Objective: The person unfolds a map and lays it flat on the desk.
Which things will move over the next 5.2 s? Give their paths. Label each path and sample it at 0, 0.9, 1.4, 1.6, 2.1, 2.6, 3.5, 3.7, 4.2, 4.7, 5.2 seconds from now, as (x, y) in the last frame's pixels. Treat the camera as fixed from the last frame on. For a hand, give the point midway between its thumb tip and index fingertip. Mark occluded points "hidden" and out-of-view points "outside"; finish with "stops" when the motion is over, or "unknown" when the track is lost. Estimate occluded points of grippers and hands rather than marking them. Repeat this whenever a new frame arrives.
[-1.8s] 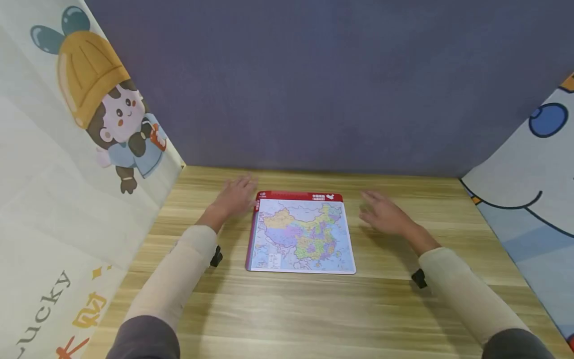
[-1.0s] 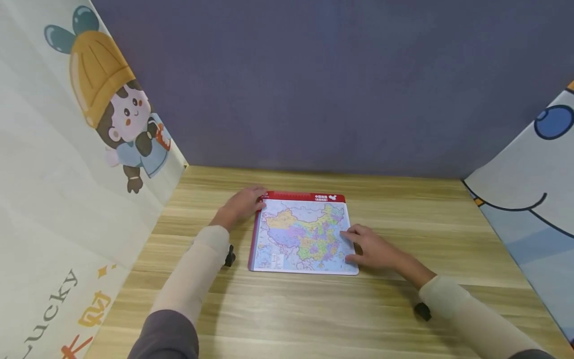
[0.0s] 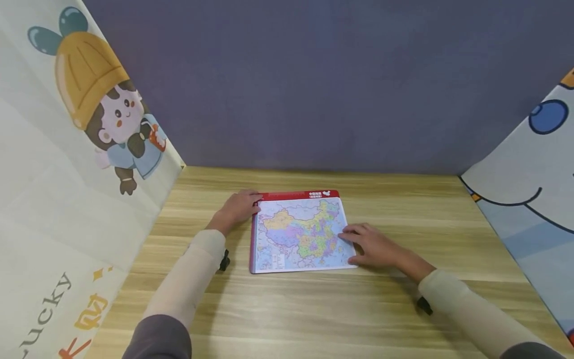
left hand: (263, 202) (253, 214) (253, 222) (252, 226) (251, 235) (252, 238) (262, 213) (265, 210) (268, 213) (265, 214) (261, 217)
right hand: (346, 250) (347, 242) (348, 232) (347, 228) (341, 216) (339, 210) (334, 231) (330, 240) (323, 253) (324, 247) (324, 237)

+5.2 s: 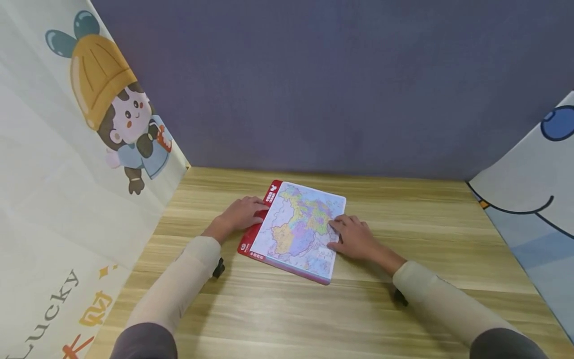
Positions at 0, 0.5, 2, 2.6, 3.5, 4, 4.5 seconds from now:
folding map with red border: (296, 229) (296, 230) (297, 227) (297, 227) (298, 226) (300, 223) (305, 221)
right hand: (331, 234) (332, 231) (341, 219) (338, 221) (341, 215) (343, 212) (351, 208)

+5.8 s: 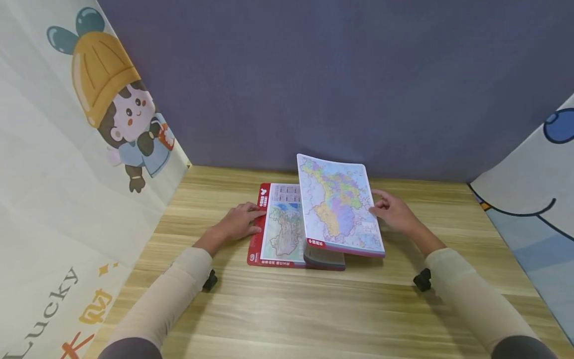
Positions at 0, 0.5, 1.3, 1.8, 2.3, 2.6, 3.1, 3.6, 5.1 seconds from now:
folding map with red border: (317, 214) (324, 214) (341, 219) (348, 225) (359, 227) (367, 229) (378, 231) (384, 238) (383, 245)
right hand: (374, 199) (385, 198) (421, 204) (437, 220) (457, 225) (477, 228) (497, 229) (519, 237) unknown

